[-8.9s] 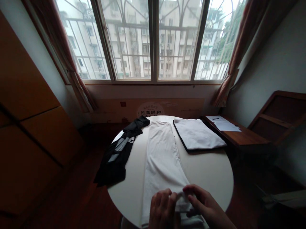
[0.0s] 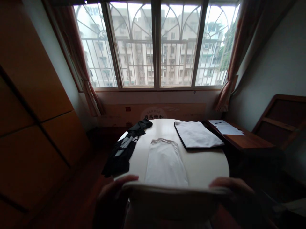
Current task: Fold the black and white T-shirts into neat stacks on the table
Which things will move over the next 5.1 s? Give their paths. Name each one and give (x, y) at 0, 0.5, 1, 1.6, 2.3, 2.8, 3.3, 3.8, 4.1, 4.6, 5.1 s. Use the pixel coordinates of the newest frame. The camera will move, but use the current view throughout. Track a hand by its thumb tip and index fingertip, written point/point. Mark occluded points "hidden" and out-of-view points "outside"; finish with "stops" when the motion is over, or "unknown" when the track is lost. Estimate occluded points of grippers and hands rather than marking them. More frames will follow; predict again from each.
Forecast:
white T-shirt: (167, 178) (166, 164) (166, 162) (163, 155) (163, 155) (163, 155) (163, 155) (163, 155) (163, 155) (163, 155) (164, 159)
left hand: (129, 188)/(132, 182) (153, 135)/(154, 138) (157, 143)/(158, 143) (175, 185)/(185, 181) (176, 191)/(186, 180) (176, 192)/(186, 181) (176, 193)/(187, 183) (176, 192)/(186, 182) (175, 187)/(186, 182) (174, 191)/(180, 181) (145, 185)/(153, 180)

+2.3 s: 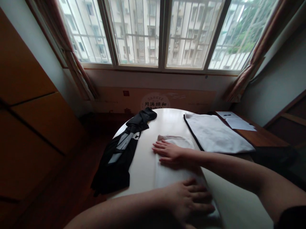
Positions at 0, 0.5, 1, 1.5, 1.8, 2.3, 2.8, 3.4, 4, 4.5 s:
white T-shirt: (178, 173) (178, 173) (178, 173) (178, 173) (178, 173) (178, 173) (179, 172) (179, 169) (181, 172) (231, 168)
left hand: outside/(214, 210) outside/(217, 214) outside/(218, 217) outside/(217, 216) (200, 223)/(216, 215) outside/(208, 214) (154, 217)/(165, 210) (160, 202)/(164, 195) (157, 197)/(161, 195) (223, 139)/(205, 141)
right hand: (160, 161)/(152, 149) (158, 147)/(152, 138) (177, 172)/(167, 159) (172, 150)/(165, 140) (162, 155)/(156, 143) (167, 140)/(163, 130) (204, 225)/(192, 203) (204, 214)/(187, 181) (212, 206)/(205, 197) (285, 149)/(262, 140)

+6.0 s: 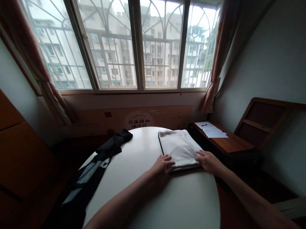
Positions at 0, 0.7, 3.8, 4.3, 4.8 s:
black Nike T-shirt: (81, 186) (81, 186) (108, 203) (106, 177) (119, 208)
left hand: (174, 173)/(176, 166) (163, 223)/(169, 202) (18, 226)/(54, 192) unknown
right hand: (203, 161)/(195, 160) (181, 163)/(178, 155) (163, 188)/(156, 185) (165, 156)/(166, 159) (145, 179)/(142, 173)

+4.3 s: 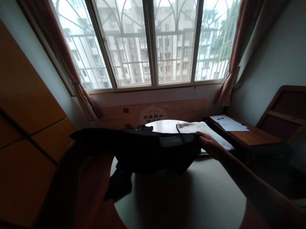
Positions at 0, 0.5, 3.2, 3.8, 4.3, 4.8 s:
black Nike T-shirt: (148, 150) (160, 173) (172, 162) (168, 166) stops
right hand: (194, 136)/(193, 139) (179, 152)/(175, 149) (190, 91)/(197, 93) (175, 125)/(179, 125) (174, 126)/(174, 122) (164, 132)/(166, 128)

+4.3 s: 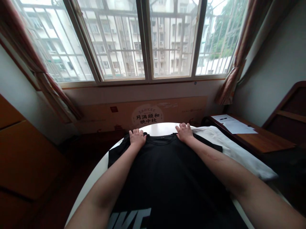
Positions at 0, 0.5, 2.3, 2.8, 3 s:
black Nike T-shirt: (170, 194) (168, 194) outside outside hidden
left hand: (147, 135)/(142, 132) (155, 143)/(149, 137) unknown
right hand: (177, 133)/(177, 127) (163, 142)/(165, 135) unknown

